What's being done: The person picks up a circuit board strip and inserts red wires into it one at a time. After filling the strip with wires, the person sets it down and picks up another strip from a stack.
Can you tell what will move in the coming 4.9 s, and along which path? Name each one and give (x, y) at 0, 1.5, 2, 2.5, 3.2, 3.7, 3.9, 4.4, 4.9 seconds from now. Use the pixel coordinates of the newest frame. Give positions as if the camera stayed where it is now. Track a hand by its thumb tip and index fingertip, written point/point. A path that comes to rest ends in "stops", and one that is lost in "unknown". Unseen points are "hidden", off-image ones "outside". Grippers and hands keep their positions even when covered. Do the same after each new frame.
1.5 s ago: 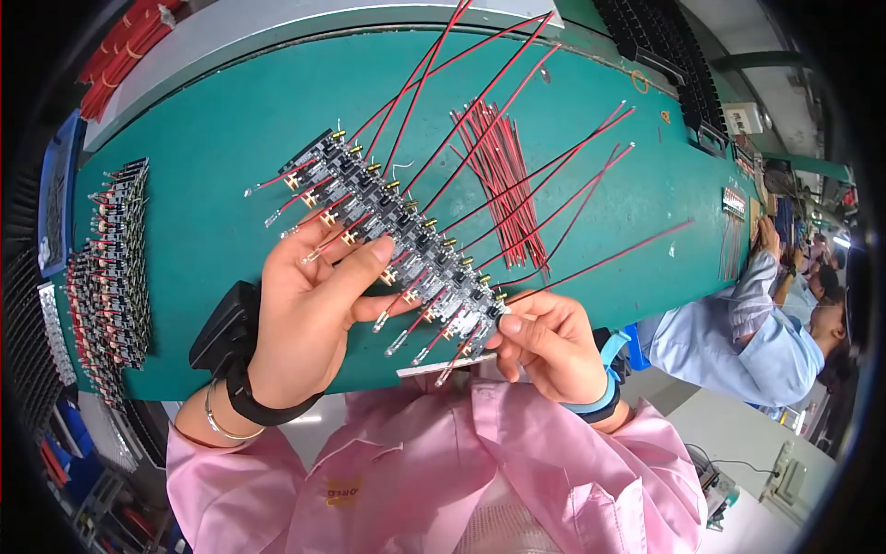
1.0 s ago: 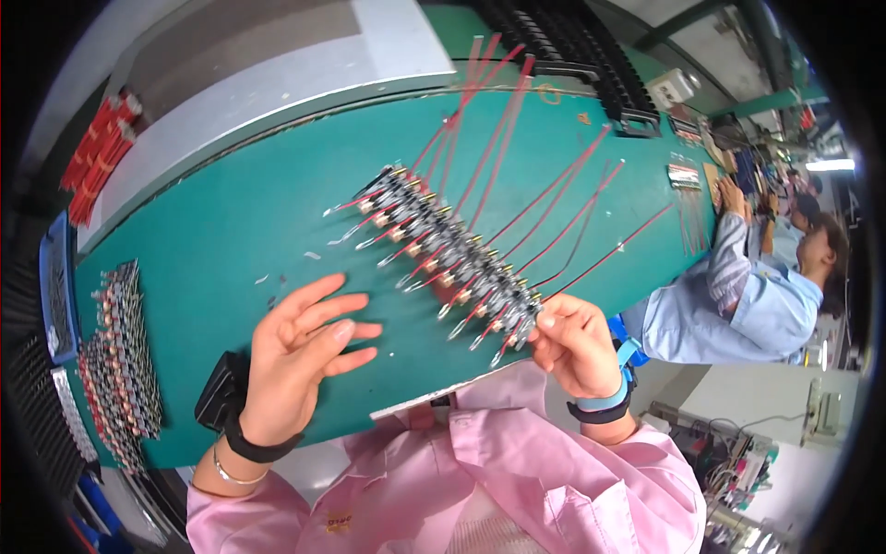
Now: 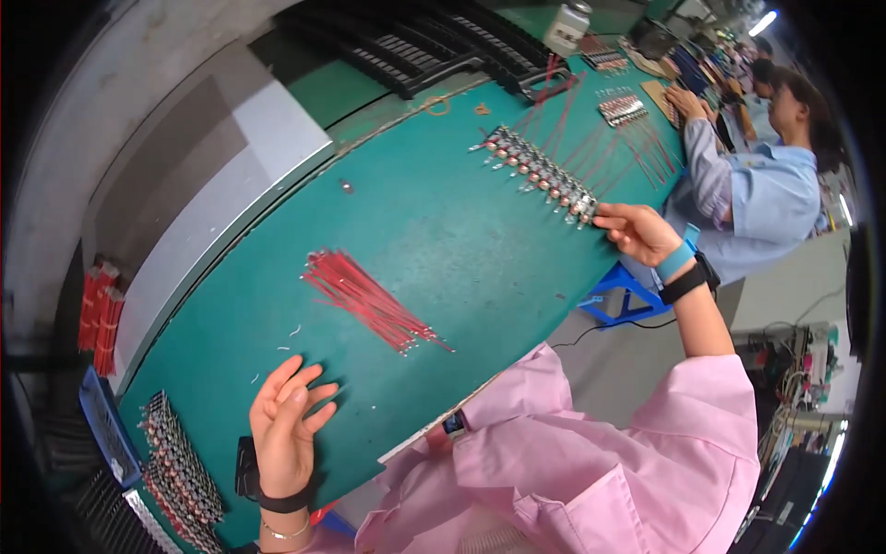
circuit board strip full of long red wires: (543, 172) (518, 166) stops
circuit board strip with short LED leads: (181, 458) (180, 462) (177, 472) (181, 460) (338, 380) (383, 404) (374, 424) (319, 379) (320, 394)
left hand: (294, 392)/(291, 361) (223, 508)/(199, 516) (211, 513)/(193, 520) (230, 504)/(203, 515) (395, 446)/(332, 452) (340, 469)/(337, 424) (341, 436)/(351, 405) (307, 386)/(302, 365) (317, 406)/(311, 376)
right hand: (609, 204)/(599, 210) (468, 245)/(458, 243) (422, 350)/(411, 348) (373, 400)/(370, 401) (381, 418)/(370, 423) (427, 419)/(428, 425) (423, 437)/(424, 442) (364, 310)/(363, 297) (354, 299)/(353, 291)

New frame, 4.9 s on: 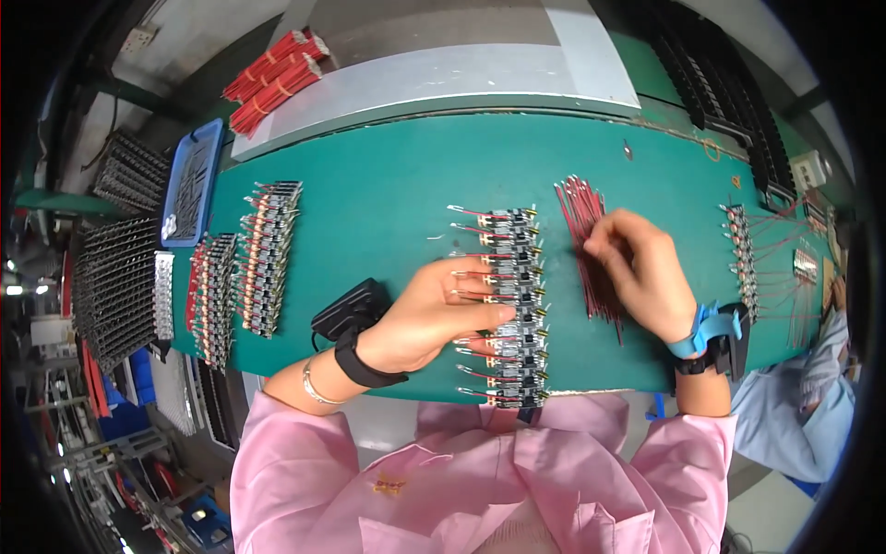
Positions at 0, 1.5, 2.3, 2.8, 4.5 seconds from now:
red wire: hidden (661, 175) (615, 212) (613, 216) hidden
left hand: (511, 317)/(520, 285) (508, 317)/(516, 289) (521, 328)/(527, 295) (521, 331)/(524, 295) (521, 343)/(529, 300)
right hand: (599, 252)/(603, 245) (642, 202)/(646, 193) (550, 239)/(566, 228) (551, 238)/(571, 231) unknown

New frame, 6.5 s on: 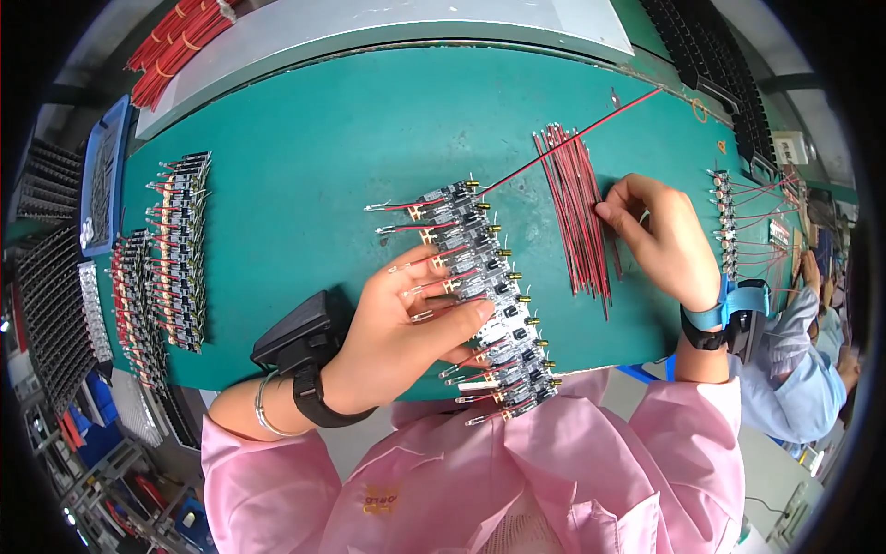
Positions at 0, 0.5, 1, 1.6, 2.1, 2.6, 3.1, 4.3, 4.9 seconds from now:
red wire: (572, 138) (573, 137) (578, 137) (576, 139) (580, 141) (612, 165) (610, 165) (615, 171) (616, 170)
red wire: hidden hidden (597, 228) (663, 158) (663, 161) (614, 181) (614, 191) (612, 194) (618, 203)
left hand: (487, 308)/(483, 261) (487, 305)/(483, 262) (484, 308)/(484, 262) (486, 310)/(484, 263) (485, 311)/(485, 265) (497, 324)/(492, 272) (498, 326)/(494, 270) stops
right hand: (612, 211)/(622, 215) (612, 222)/(607, 178) (603, 221)/(588, 204) (652, 170)/(651, 170) (610, 186)/(603, 178) (533, 224)/(528, 206) (538, 228)/(540, 216) (536, 228)/(541, 220) (536, 231)/(544, 229)

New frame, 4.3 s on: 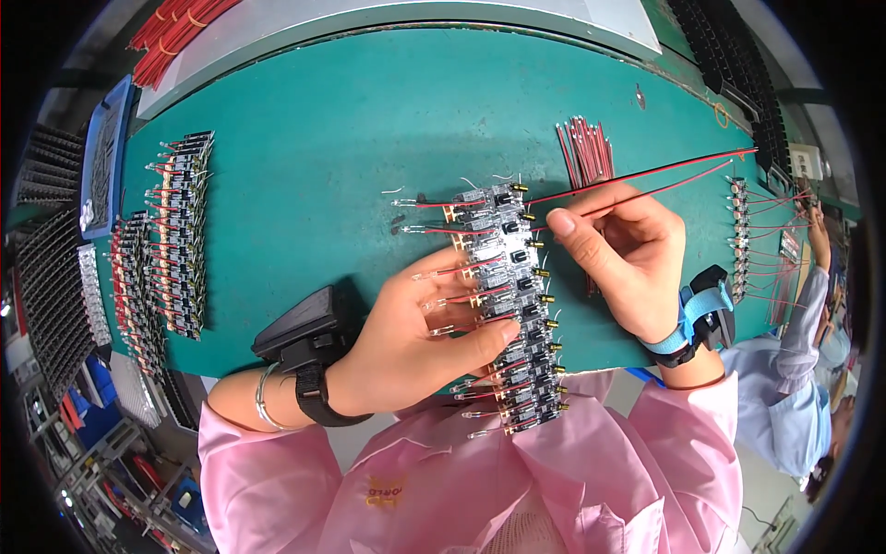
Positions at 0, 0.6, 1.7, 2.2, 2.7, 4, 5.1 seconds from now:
red wire: (642, 173) (643, 172) hidden (640, 189) (639, 190) (605, 137) (606, 137)
red wire: (637, 197) (643, 207) (657, 233) (660, 234) (660, 222) (609, 165) (612, 166)
red wire: hidden hidden hidden hidden hidden (620, 195) (685, 121)
right hand: (556, 226)/(562, 217) (557, 229)/(565, 227) (550, 239)/(569, 244) (559, 238)/(574, 246) (556, 237)/(572, 237) (621, 199)/(635, 203) (669, 139)/(687, 107)

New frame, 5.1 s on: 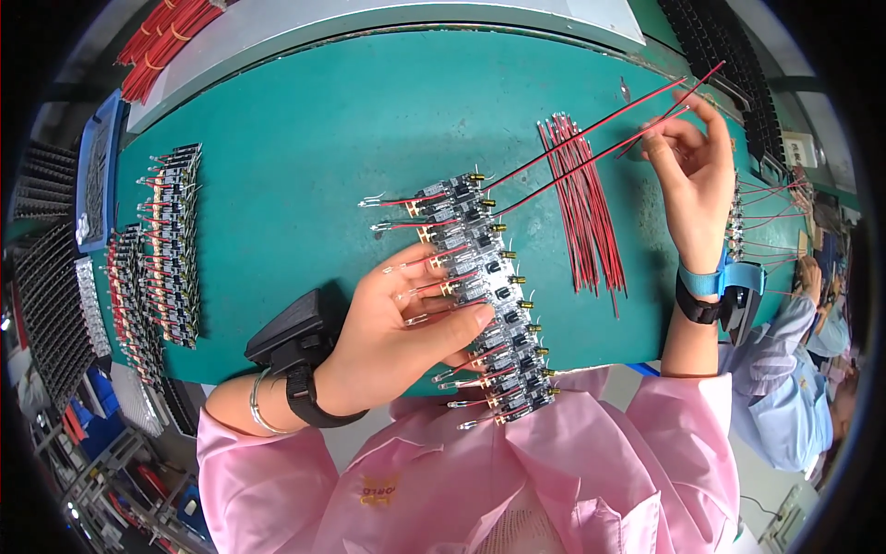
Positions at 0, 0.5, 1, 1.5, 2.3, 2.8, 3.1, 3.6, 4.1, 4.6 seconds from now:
red wire: (586, 130) (583, 123) (575, 119) (584, 126) (598, 131) (607, 139) stops
red wire: (592, 159) (591, 152) (583, 147) (593, 154) (604, 160) (613, 171) stops
red wire: (670, 111) (685, 136) (679, 130) (691, 122) (617, 209) (628, 210) (626, 213) (633, 226) (637, 218) (638, 241)
right hand: (654, 129)/(672, 96) (681, 156)/(714, 72) (685, 137)/(662, 117) (648, 123)/(647, 125) (569, 235)/(567, 218) (542, 246)/(550, 233) (536, 252)/(546, 247) stops

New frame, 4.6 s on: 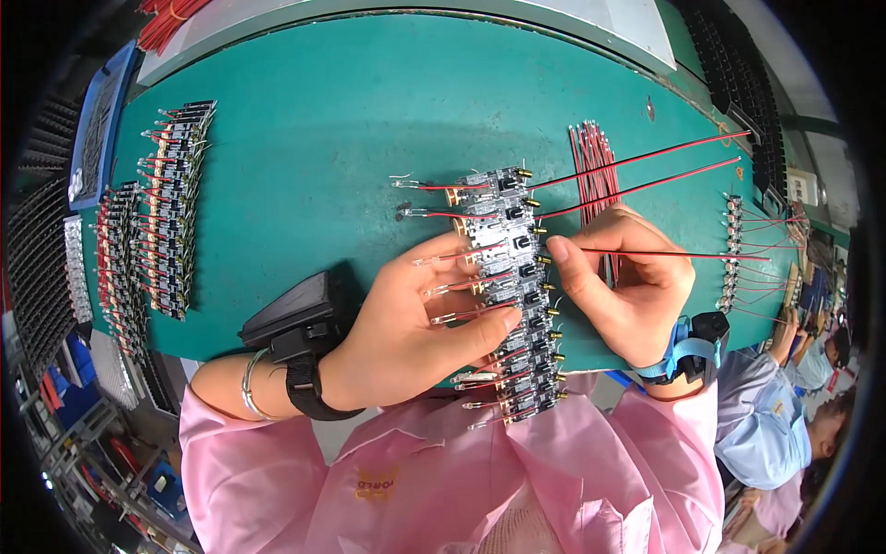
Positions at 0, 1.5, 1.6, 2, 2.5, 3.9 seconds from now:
red wire: (641, 157) hidden hidden (605, 124) (611, 121) (619, 132)
red wire: (641, 188) hidden hidden (610, 153) (615, 151) (623, 162)
red wire: (658, 253) hidden hidden (620, 172) (621, 166) (627, 180)
red wire: hidden (626, 215) (627, 217) (620, 264) (625, 174) (650, 233)
right hand: (556, 249)/(569, 250) (627, 206)/(632, 180) (629, 206)/(633, 177) (631, 231)/(624, 208) (584, 209)/(586, 200) (566, 262)/(569, 252)

